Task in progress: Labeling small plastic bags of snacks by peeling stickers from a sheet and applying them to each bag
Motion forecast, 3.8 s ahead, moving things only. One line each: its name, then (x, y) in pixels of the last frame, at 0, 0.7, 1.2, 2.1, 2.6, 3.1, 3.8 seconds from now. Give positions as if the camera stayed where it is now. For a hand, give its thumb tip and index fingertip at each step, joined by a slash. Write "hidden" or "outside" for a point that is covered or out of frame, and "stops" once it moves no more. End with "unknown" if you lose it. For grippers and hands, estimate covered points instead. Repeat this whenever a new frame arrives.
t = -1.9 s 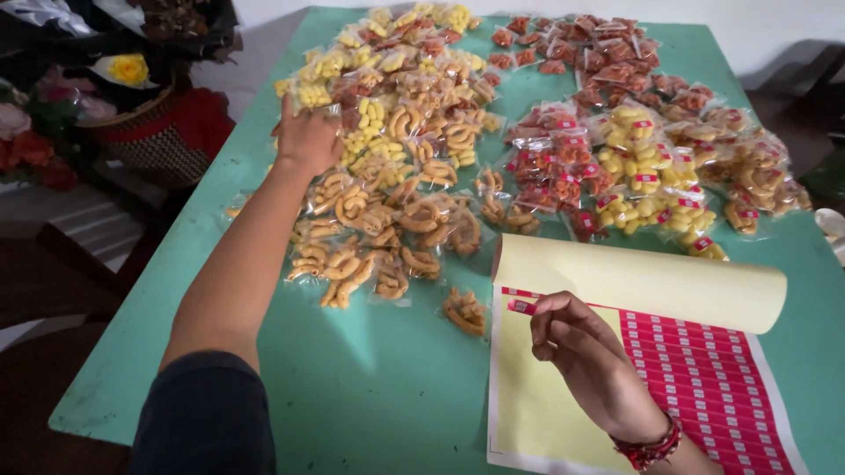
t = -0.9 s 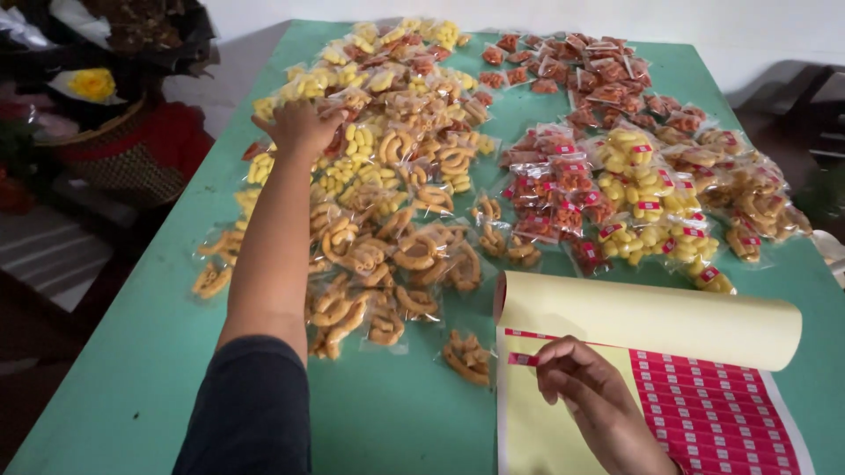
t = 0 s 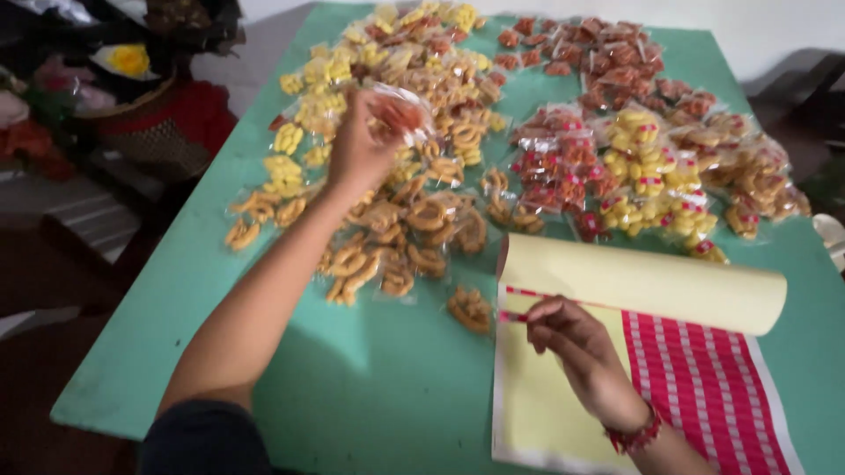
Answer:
pink label sticker: (514, 317) (500, 329) (493, 331) (501, 327) (514, 296) (520, 288) (519, 291)
small clear bag of red snacks: hidden hidden (354, 99) (478, 212) (449, 175) (428, 166) (422, 170)
small clear bag of red snacks: (401, 120) (464, 264) stops
small clear bag of red snacks: (392, 108) (437, 210) stops
left hand: (405, 127)/(387, 109) (360, 129)/(357, 91) (362, 112)/(354, 83) (490, 238)/(466, 192) (464, 192)/(435, 169) (445, 175)/(417, 156) (450, 180)/(441, 169)
right hand: (538, 328)/(528, 319) (525, 344)/(515, 332) (517, 348)/(507, 334) (527, 346)/(518, 330) (531, 343)/(527, 307) (533, 340)/(533, 298) (533, 344)/(533, 300)

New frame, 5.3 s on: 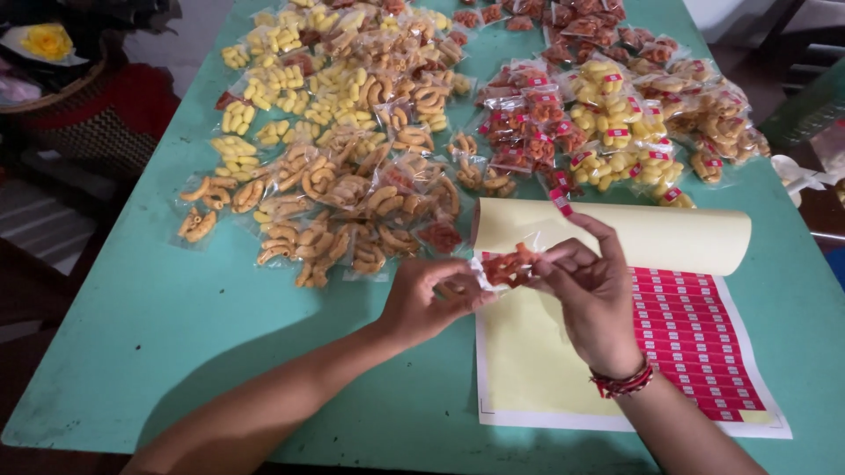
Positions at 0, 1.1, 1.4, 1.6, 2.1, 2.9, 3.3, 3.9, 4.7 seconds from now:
pink label sticker: (561, 202) (537, 214) (526, 238) (520, 258) (509, 275) (494, 287) stops
small clear bag of red snacks: (507, 268) (499, 276) (456, 249) (467, 259) (482, 268) (486, 283) stops
left hand: (487, 297)/(484, 283) (485, 289)/(484, 273) (457, 259)/(461, 241) (465, 265)/(467, 249) (488, 286)/(484, 264) (498, 305)/(488, 271) (503, 315)/(489, 272) (500, 311)/(490, 274) (496, 306)/(490, 273)
right hand: (539, 267)/(569, 216) (514, 291)/(544, 227) (542, 263)/(540, 249) (541, 262)/(534, 264) (529, 276)/(525, 278) (506, 286)/(511, 293) stops

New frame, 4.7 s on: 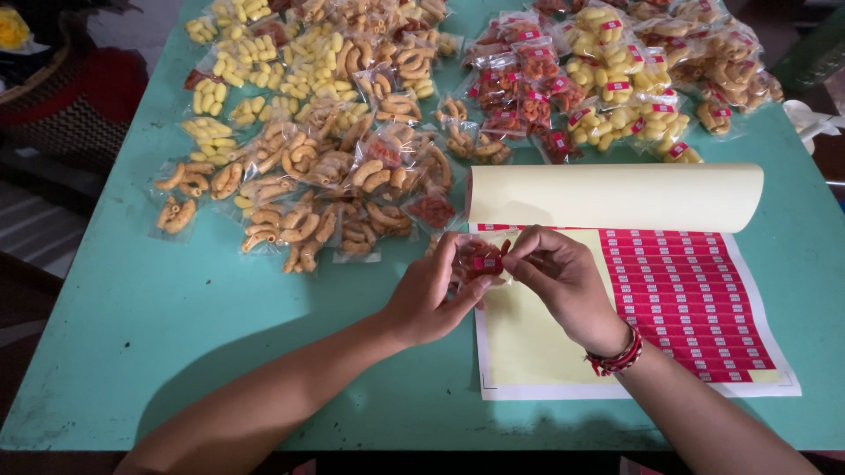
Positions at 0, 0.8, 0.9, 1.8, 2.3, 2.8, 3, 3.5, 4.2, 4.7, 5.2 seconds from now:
left hand: (491, 280)/(484, 246) (484, 276)/(481, 248) (484, 275)/(482, 247) (483, 271)/(483, 250) (483, 277)/(484, 251) (486, 278)/(487, 252) (485, 280)/(486, 253) (479, 276)/(479, 258) (474, 268)/(481, 266) (465, 266)/(479, 266) (481, 275)/(480, 263)
right hand: (500, 260)/(508, 269) (500, 264)/(506, 270) (500, 264)/(506, 271) (499, 267)/(503, 267) (490, 272)/(505, 268) (491, 270)/(507, 268) (496, 271)/(520, 267) (490, 276)/(504, 270) (491, 272)/(493, 267) (492, 268)/(490, 266) (496, 266)/(496, 264)

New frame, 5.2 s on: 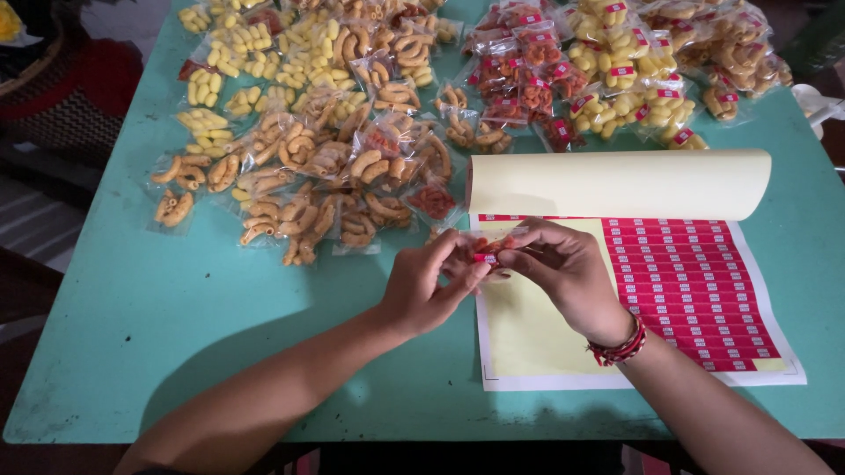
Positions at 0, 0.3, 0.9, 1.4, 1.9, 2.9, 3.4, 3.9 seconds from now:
small clear bag of red snacks: (491, 249) (489, 248) (486, 252) (484, 252) (488, 253) (475, 261) (483, 252) (483, 249)
left hand: (481, 267)/(481, 255) (481, 264)/(478, 254) (465, 261)/(476, 252) (475, 261)/(477, 253) (475, 259)/(478, 254) (482, 267)/(481, 254) (471, 257)/(478, 253) (483, 265)/(476, 241)

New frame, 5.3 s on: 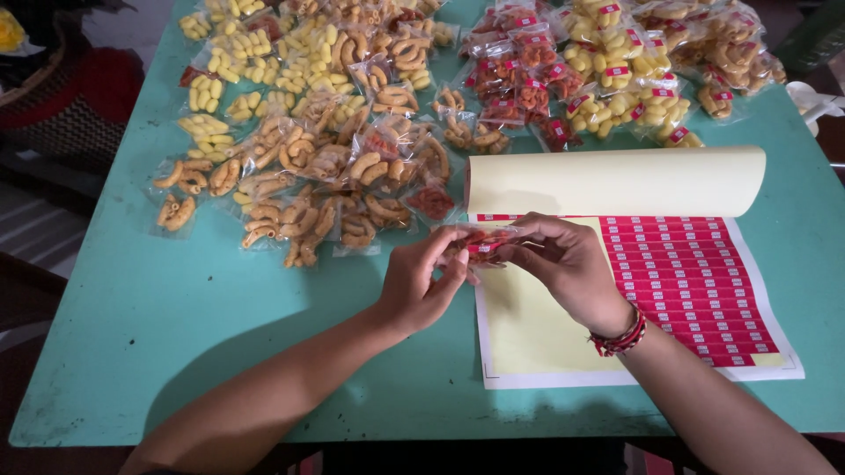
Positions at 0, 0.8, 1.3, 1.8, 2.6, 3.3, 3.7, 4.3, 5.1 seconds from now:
pink label sticker: (482, 247) (484, 253) (485, 254) (486, 261) (485, 267) (492, 262) (665, 142) (542, 73) hidden
small clear bag of red snacks: (485, 245) (489, 249) (489, 249) (490, 253) (489, 259) (496, 258) (665, 140) (543, 75) hidden
left hand: (460, 254)/(475, 237) (471, 253)/(476, 242) (471, 253)/(474, 242) (472, 261)/(476, 246) (468, 264)/(475, 253) (467, 267)/(480, 247) (517, 378)/(545, 328) (509, 384)/(532, 334) (510, 375)/(532, 330)
right hand: (500, 251)/(496, 241) (495, 254)/(493, 245) (497, 254)/(494, 246) (501, 258)/(498, 251) (500, 267)/(501, 261) (516, 251)/(515, 251) (700, 135)/(716, 127) (564, 66)/(565, 68) (533, 134)/(524, 144)

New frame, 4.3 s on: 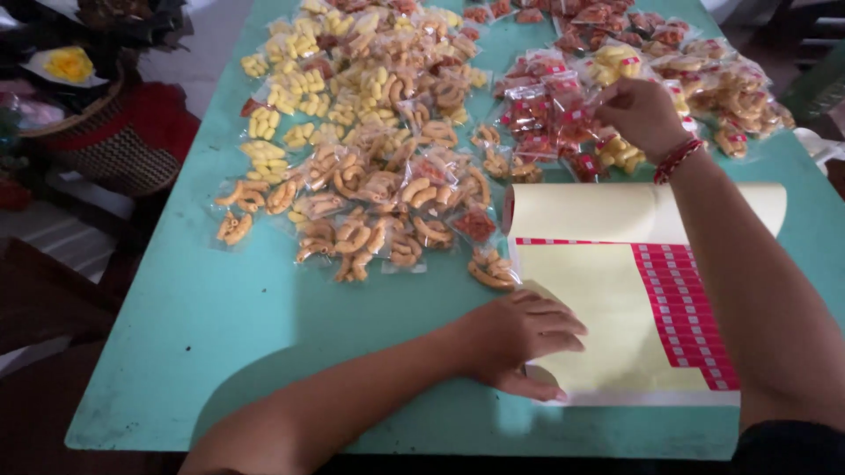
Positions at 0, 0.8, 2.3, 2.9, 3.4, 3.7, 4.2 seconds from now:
left hand: (561, 398)/(580, 351) (560, 390)/(578, 348) (573, 374)/(587, 344) (573, 372)/(586, 345) (575, 374)/(584, 345) (573, 375)/(584, 344) (567, 374)/(581, 345)
right hand: (597, 109)/(598, 111) (579, 166)/(571, 175) (662, 374)/(670, 327) (672, 377)/(678, 343) (671, 370)/(668, 340) (673, 371)/(667, 336) (672, 371)/(661, 337)

